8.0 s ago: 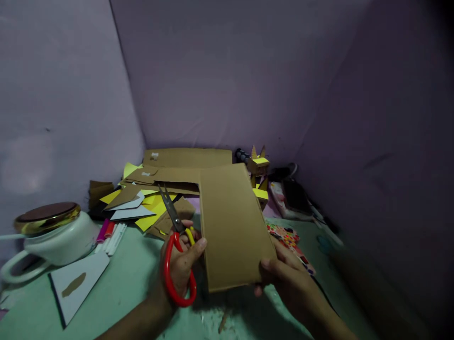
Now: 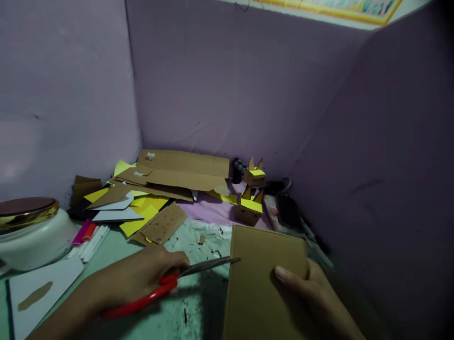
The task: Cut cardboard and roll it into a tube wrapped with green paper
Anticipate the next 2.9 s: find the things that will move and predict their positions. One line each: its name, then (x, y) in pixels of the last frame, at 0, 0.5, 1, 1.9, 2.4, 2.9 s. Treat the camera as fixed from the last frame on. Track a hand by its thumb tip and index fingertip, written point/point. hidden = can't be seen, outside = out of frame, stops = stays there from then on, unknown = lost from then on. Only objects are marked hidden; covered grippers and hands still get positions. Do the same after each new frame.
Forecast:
scissors with red and yellow handles: (170, 279) (181, 245) (149, 224) hidden hidden (220, 276)
rectangular brown cardboard sheet: (266, 288) (251, 336) (231, 229) (270, 198) (273, 191) (275, 195)
left hand: (173, 286)/(176, 293) (199, 263)/(197, 242) (176, 224)/(165, 213) unknown
right hand: (277, 264)/(265, 248) (235, 310)/(231, 296) (324, 252)/(275, 256) (319, 188)/(305, 188) (329, 179)/(312, 180) (331, 185)/(316, 177)

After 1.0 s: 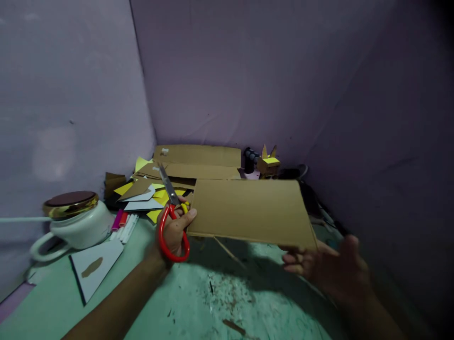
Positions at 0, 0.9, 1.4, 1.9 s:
scissors with red and yellow handles: (174, 210) hidden hidden (240, 254)
rectangular brown cardboard sheet: (248, 212) (285, 182) (289, 176) (290, 179)
right hand: (343, 230)/(292, 235) (338, 169)/(323, 171) (349, 160)/(330, 163) (351, 165)/(335, 159)

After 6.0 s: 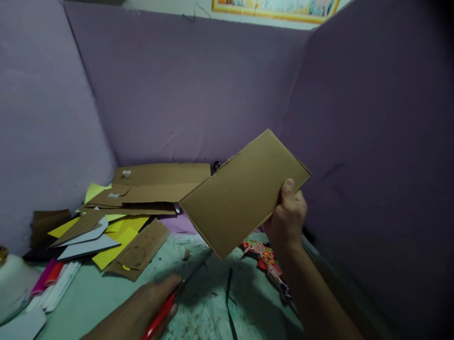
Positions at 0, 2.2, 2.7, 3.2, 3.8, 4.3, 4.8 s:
scissors with red and yellow handles: (176, 291) (181, 278) (179, 281) (171, 280) (146, 265) (156, 277) (142, 265)
rectangular brown cardboard sheet: (245, 195) hidden hidden hidden (233, 276) (233, 270) (232, 276)
left hand: (175, 299)/(182, 293) (173, 291)/(185, 264) (177, 284)/(183, 263) (177, 275)/(183, 270) (165, 254)/(165, 264) (178, 280)/(176, 269) (162, 268)/(163, 252)

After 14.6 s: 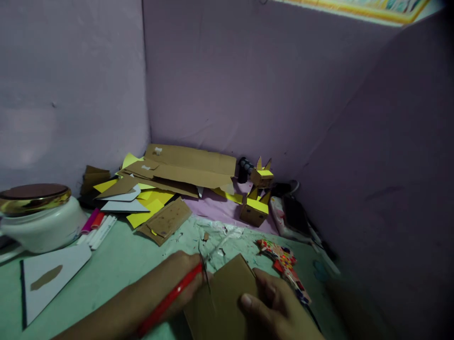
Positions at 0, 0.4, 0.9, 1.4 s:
scissors with red and yellow handles: (190, 275) (186, 254) (170, 230) (157, 210)
rectangular brown cardboard sheet: (226, 310) (226, 326) (216, 262) (211, 232)
left hand: (212, 272)/(201, 287) (208, 265)/(201, 251) unknown
right hand: (239, 299)/(233, 294) (236, 297)/(225, 288) (293, 240)/(268, 242) (287, 281)/(267, 221)

